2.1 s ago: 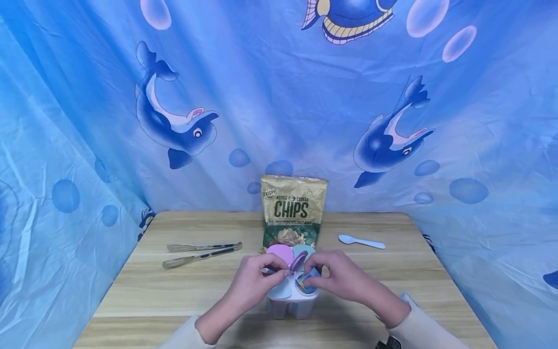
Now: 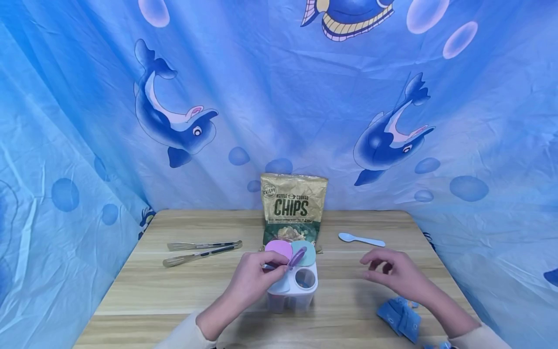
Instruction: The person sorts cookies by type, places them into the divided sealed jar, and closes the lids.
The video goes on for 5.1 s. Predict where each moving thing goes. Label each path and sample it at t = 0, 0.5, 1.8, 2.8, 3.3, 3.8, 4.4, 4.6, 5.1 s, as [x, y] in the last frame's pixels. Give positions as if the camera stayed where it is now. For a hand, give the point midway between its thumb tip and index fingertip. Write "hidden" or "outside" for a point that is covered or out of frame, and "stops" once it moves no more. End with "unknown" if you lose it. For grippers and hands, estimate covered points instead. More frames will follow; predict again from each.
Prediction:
small blue cookie packet: [399, 304] [399, 304] [400, 302] [398, 283] [381, 266] [342, 257] [308, 272] [305, 276] [305, 281]
right hand: [359, 271] [400, 287] [404, 299] [403, 277] [387, 259] [350, 252] [313, 265] [308, 269] [302, 274]

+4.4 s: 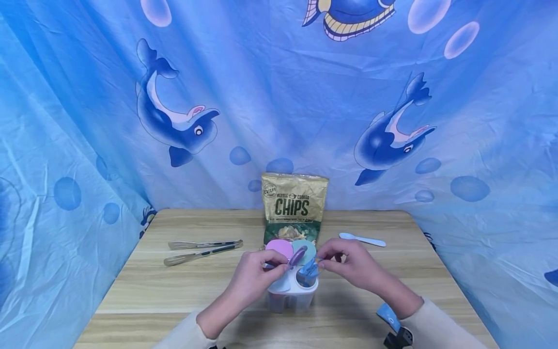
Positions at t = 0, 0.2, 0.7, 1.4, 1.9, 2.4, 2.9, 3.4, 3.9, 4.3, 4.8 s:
small blue cookie packet: [310, 270] [306, 275] [306, 280] [302, 281] hidden hidden hidden hidden hidden hidden hidden
right hand: [313, 264] [309, 268] [303, 273] [298, 286] [301, 284] [329, 271] [376, 283] [386, 305] [383, 314] [381, 314] [379, 309]

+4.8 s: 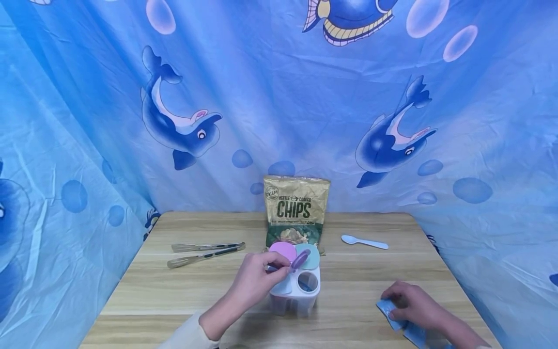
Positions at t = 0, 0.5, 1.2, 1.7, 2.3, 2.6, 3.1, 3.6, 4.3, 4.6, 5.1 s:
small blue cookie packet: [390, 313] [391, 310] [381, 290] [358, 268] [321, 267] [310, 276] [308, 282] [305, 283] hidden hidden hidden
right hand: [382, 311] [382, 308] [373, 285] [355, 264] [322, 264] [313, 272] [305, 281] [302, 287] [309, 282] [333, 276] [380, 282]

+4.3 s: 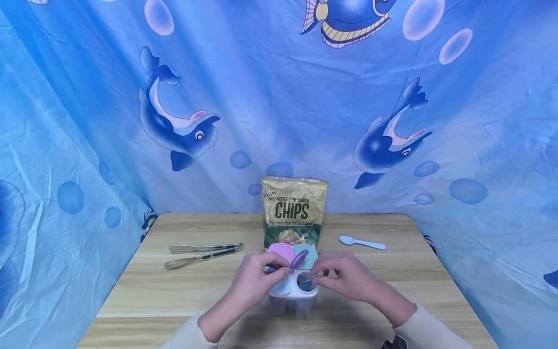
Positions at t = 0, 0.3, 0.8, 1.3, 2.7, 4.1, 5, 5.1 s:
small blue cookie packet: [414, 330] [414, 330] [414, 330] [414, 330] [413, 328] [385, 289] [316, 269] [311, 272]
right hand: [307, 283] [331, 276] [378, 282] [401, 302] [407, 321] [382, 281] [317, 263] [312, 266]

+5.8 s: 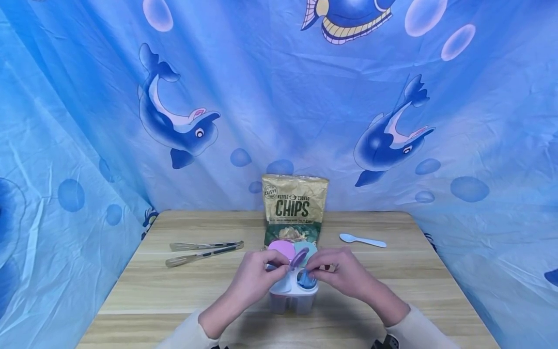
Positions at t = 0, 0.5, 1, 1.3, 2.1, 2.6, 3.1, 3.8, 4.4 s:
small blue cookie packet: [438, 346] [438, 346] [438, 346] [438, 346] [438, 346] [438, 346] [436, 346] [432, 344] [429, 335]
right hand: [302, 277] [299, 288] [313, 278] [344, 273] [426, 309] [435, 337] [433, 341] [431, 346] [427, 332]

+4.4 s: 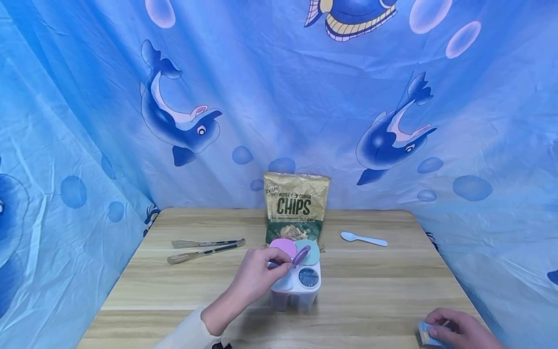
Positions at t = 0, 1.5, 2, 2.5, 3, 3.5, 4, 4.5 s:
purple jar flip lid: [301, 256] [300, 256] [301, 256] [302, 256] [302, 255] [302, 255] [301, 257] [305, 267]
small blue cookie packet: [431, 334] [321, 268] [310, 276] stops
left hand: [286, 268] [287, 268] [287, 268] [287, 268] [287, 267] [287, 268] [288, 269] [270, 249]
right hand: [428, 331] [323, 266] [310, 275] [301, 281] [302, 284] [309, 257] [303, 251] [312, 265]

